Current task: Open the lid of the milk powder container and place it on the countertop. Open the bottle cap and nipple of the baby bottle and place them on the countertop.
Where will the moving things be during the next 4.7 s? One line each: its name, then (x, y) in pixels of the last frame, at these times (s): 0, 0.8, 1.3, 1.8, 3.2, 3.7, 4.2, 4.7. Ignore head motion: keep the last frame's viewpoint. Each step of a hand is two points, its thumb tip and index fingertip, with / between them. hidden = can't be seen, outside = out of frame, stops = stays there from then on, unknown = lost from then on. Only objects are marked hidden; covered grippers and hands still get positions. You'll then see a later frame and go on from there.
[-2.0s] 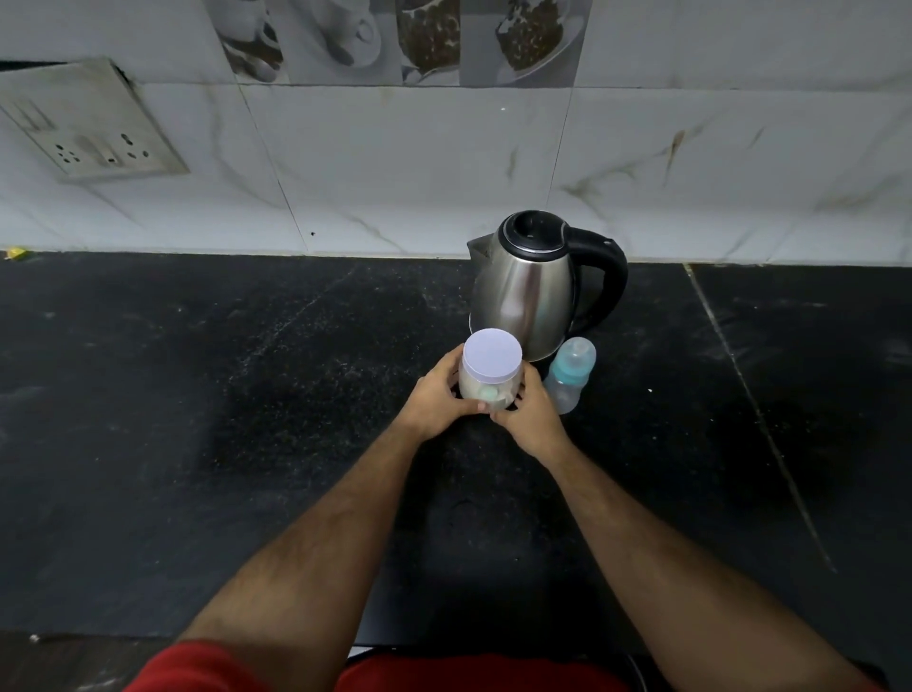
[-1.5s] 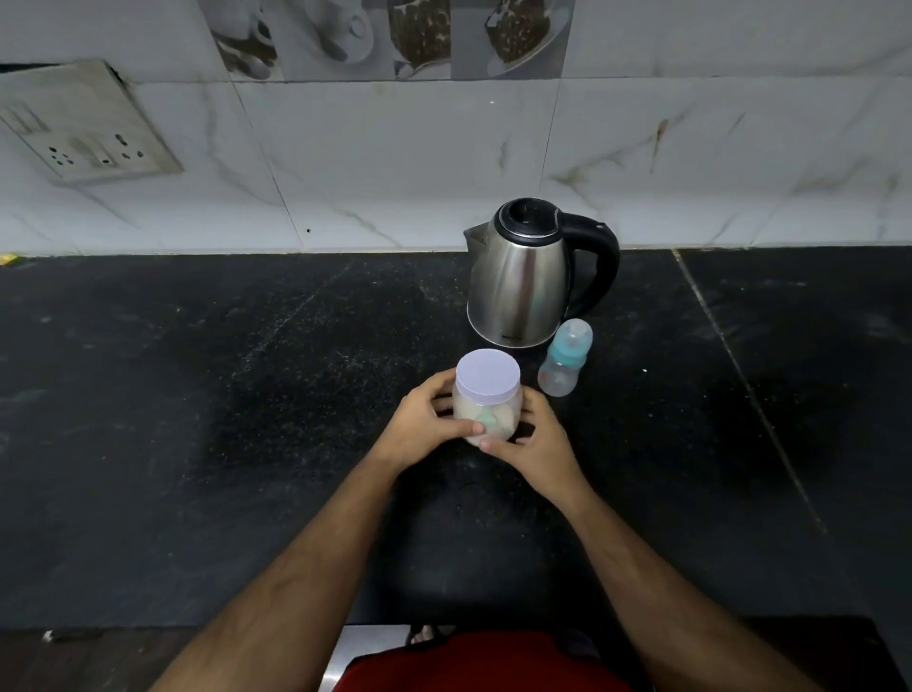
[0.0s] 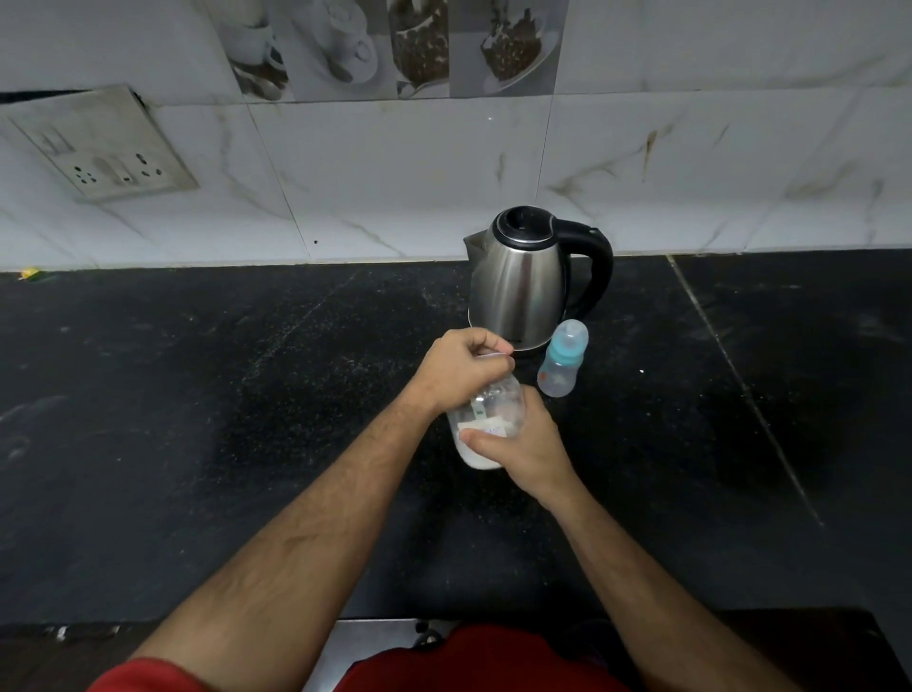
clear milk powder jar: (486, 421) (498, 425) (503, 425) (492, 435) (503, 404) (503, 397) (464, 384) (433, 379)
lavender jar lid: (489, 358) (493, 376) (495, 380) (487, 389) (383, 385) (379, 390) stops
small mint measuring scoop: hidden hidden hidden hidden (501, 391) (502, 384) (460, 372) (429, 367)
left hand: (508, 363)/(512, 353) (472, 396)/(455, 345) (484, 409)/(456, 346) (512, 411)/(489, 359) (389, 394)/(362, 387) (382, 390)/(352, 382) (439, 413)/(444, 382) (411, 406)/(416, 377)
right hand: (461, 435)/(495, 391) (479, 434)/(511, 390) (483, 439)/(516, 393) (467, 452)/(501, 399) (487, 435)/(517, 383) (488, 430)/(517, 381) (449, 420)/(474, 371) (411, 412)/(416, 350)

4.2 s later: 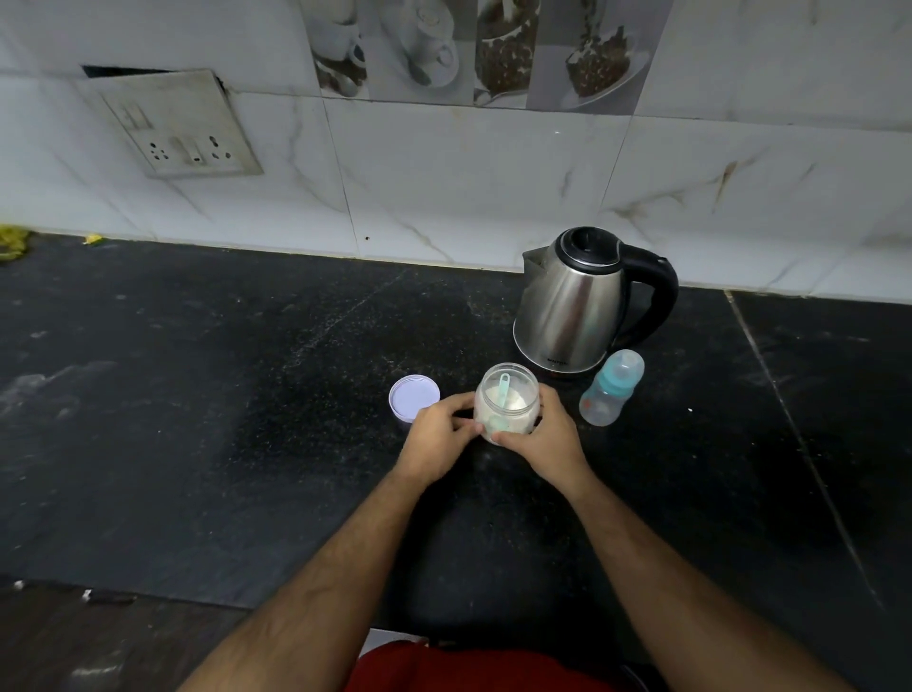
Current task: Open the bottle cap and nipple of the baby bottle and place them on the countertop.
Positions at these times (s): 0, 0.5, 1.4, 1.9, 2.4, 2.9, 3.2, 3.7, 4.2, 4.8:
clear milk powder jar: (507, 402) (478, 394) stops
clear baby bottle: (604, 402) (604, 402) (604, 402) (604, 402) (620, 433) (636, 465) (639, 473) (627, 467) (632, 467) (696, 474)
clear bottle cap: (626, 365) (626, 365) (626, 365) (626, 365) (641, 394) (658, 414) (667, 418) (652, 406) (662, 404) (634, 414)
bottle nipple with teal ring: (617, 381) (617, 381) (617, 381) (617, 381) (634, 410) (653, 435) (656, 439) (644, 430) (649, 431) (717, 433)
small mint measuring scoop: (503, 390) (474, 381) stops
left hand: (478, 429)/(486, 398) (450, 418)/(458, 389) (549, 450)/(551, 431) (585, 414)/(575, 374) (614, 425)/(612, 406) (644, 440)/(628, 401) (651, 432)/(652, 395) (640, 418)/(639, 390) (652, 412)/(642, 381) (632, 430)/(621, 390)
right hand: (489, 438)/(519, 391) (457, 428)/(469, 366) (585, 446)/(593, 436) (630, 426)/(635, 385) (607, 442)/(623, 407) (620, 469)/(628, 430) (625, 472)/(626, 433) (616, 465)/(623, 431) (618, 466)/(633, 433) (676, 471)/(706, 440)

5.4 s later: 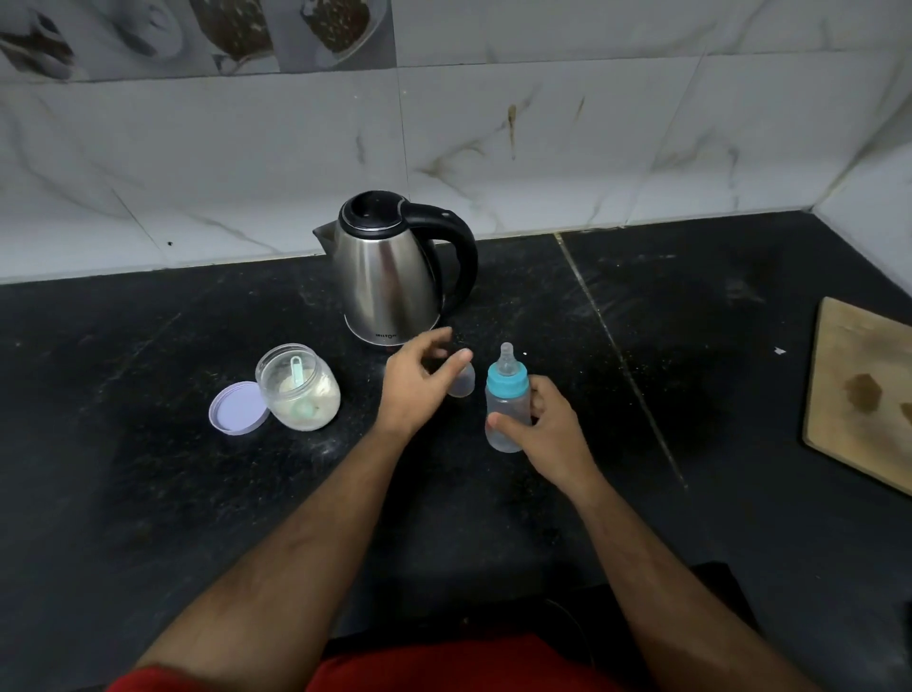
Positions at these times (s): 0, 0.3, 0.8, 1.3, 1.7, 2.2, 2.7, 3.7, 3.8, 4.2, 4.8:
clear baby bottle: (507, 418) (466, 427) (451, 413) (445, 402) (445, 395) (446, 410) (435, 418) (438, 417) (434, 419) (436, 416) (475, 402)
bottle nipple with teal ring: (507, 372) (454, 362) (430, 350) (429, 346) (432, 345) (435, 358) (417, 365) (423, 368) (414, 372) (412, 362) (404, 371)
left hand: (465, 355)/(447, 327) (496, 381)/(506, 361) (467, 362)/(471, 363) (450, 348)/(455, 325) (442, 351)/(449, 332) (428, 374)/(439, 343) (456, 375)/(437, 333) (420, 391)/(413, 347) (431, 397)/(421, 355) (443, 379)/(421, 365) (423, 386)/(400, 363)
right hand: (487, 418)/(508, 382) (454, 423)/(444, 392) (429, 421)/(422, 388) (421, 411)/(428, 381) (417, 405)/(431, 371) (421, 420)/(431, 377) (406, 425)/(422, 380) (413, 430)/(426, 390) (409, 433)/(420, 392) (411, 431)/(427, 387) (452, 423)/(472, 386)

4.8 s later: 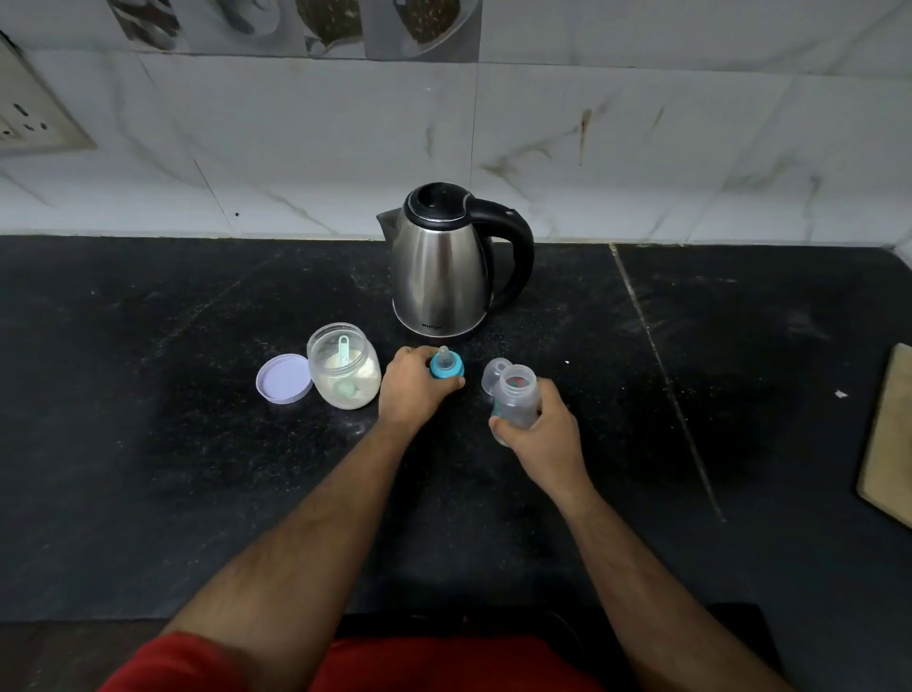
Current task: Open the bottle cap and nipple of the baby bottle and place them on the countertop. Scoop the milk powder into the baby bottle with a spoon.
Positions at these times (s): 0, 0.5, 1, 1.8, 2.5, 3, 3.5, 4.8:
clear baby bottle: (516, 404) (517, 401) (494, 400) (420, 405) stops
left hand: (464, 381)/(442, 356) (466, 385)/(447, 357) (445, 409)/(447, 389) (395, 429)/(404, 402) (366, 396)/(301, 350) (366, 394)/(338, 345) (368, 395)/(334, 342) (369, 396)/(339, 353)
right hand: (490, 422)/(514, 388) (493, 421)/(515, 383) (471, 424)/(490, 385) (403, 435)/(415, 391) (399, 353)/(383, 344) (346, 353)/(341, 355) (353, 353)/(364, 356) (367, 361)/(360, 361)

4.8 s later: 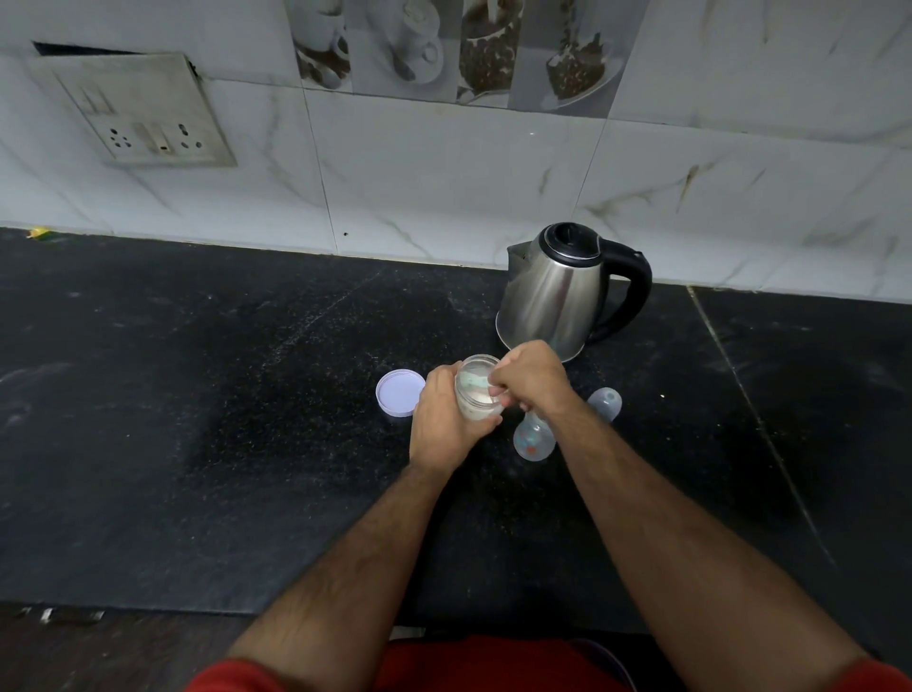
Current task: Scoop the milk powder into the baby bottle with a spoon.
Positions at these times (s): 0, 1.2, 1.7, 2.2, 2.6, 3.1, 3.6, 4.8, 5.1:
small mint measuring scoop: (483, 384) (511, 366) (561, 390) (567, 413) (565, 413) (563, 412) (579, 390) (504, 380) (488, 378)
left hand: (505, 416)/(472, 372) (503, 406)/(487, 358) (489, 430)/(485, 422) (557, 451)/(541, 402) (561, 443)/(548, 400) (559, 445)/(545, 404) (520, 449)/(514, 420) (459, 419)/(444, 396) (462, 430)/(455, 411)
right hand: (501, 382)/(494, 382) (544, 371)/(538, 373) (596, 393)/(589, 396) (601, 410)/(596, 413) (591, 428)/(585, 421) (587, 435)/(584, 422) (610, 397)/(605, 390) (477, 370)/(475, 374) (498, 340)/(490, 347)

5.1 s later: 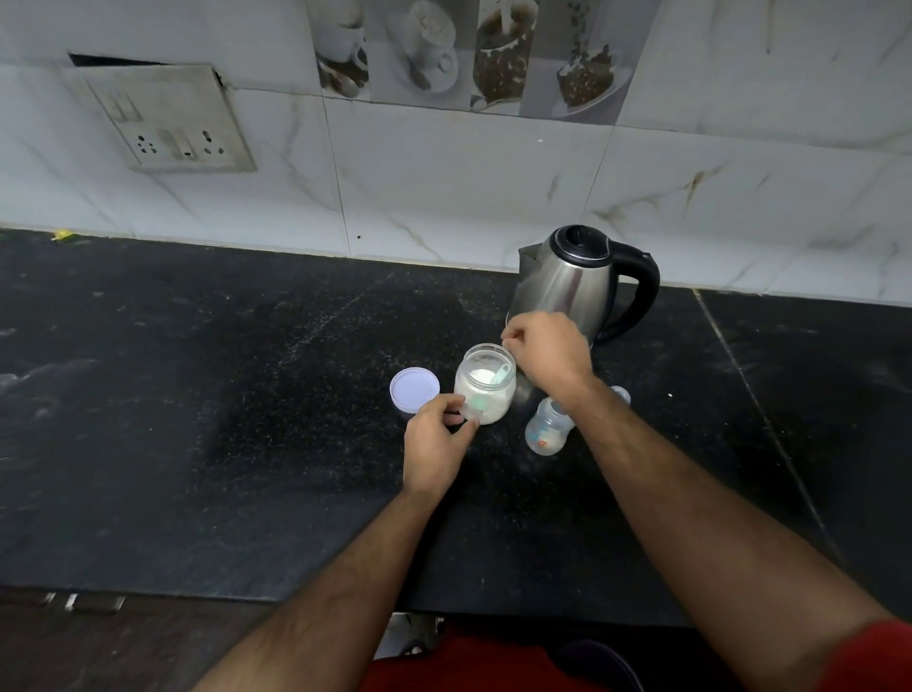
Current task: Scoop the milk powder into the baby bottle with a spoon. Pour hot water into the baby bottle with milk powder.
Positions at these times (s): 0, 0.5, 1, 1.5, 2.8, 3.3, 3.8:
steel electric kettle: (570, 293) (570, 293) (570, 293) (570, 293) (574, 286) (665, 267) (724, 378)
left hand: (475, 425)/(468, 406) (550, 451)/(524, 402) (588, 450)/(579, 410) (592, 447)/(575, 406) (598, 441)/(586, 408) (595, 442)/(571, 408) (570, 462)/(566, 426)
right hand: (511, 337)/(503, 343) (606, 420)/(587, 405) (596, 450)/(577, 429) (641, 339)/(656, 316) (628, 279)/(631, 280) (738, 226)/(752, 232) (791, 325)/(808, 337)

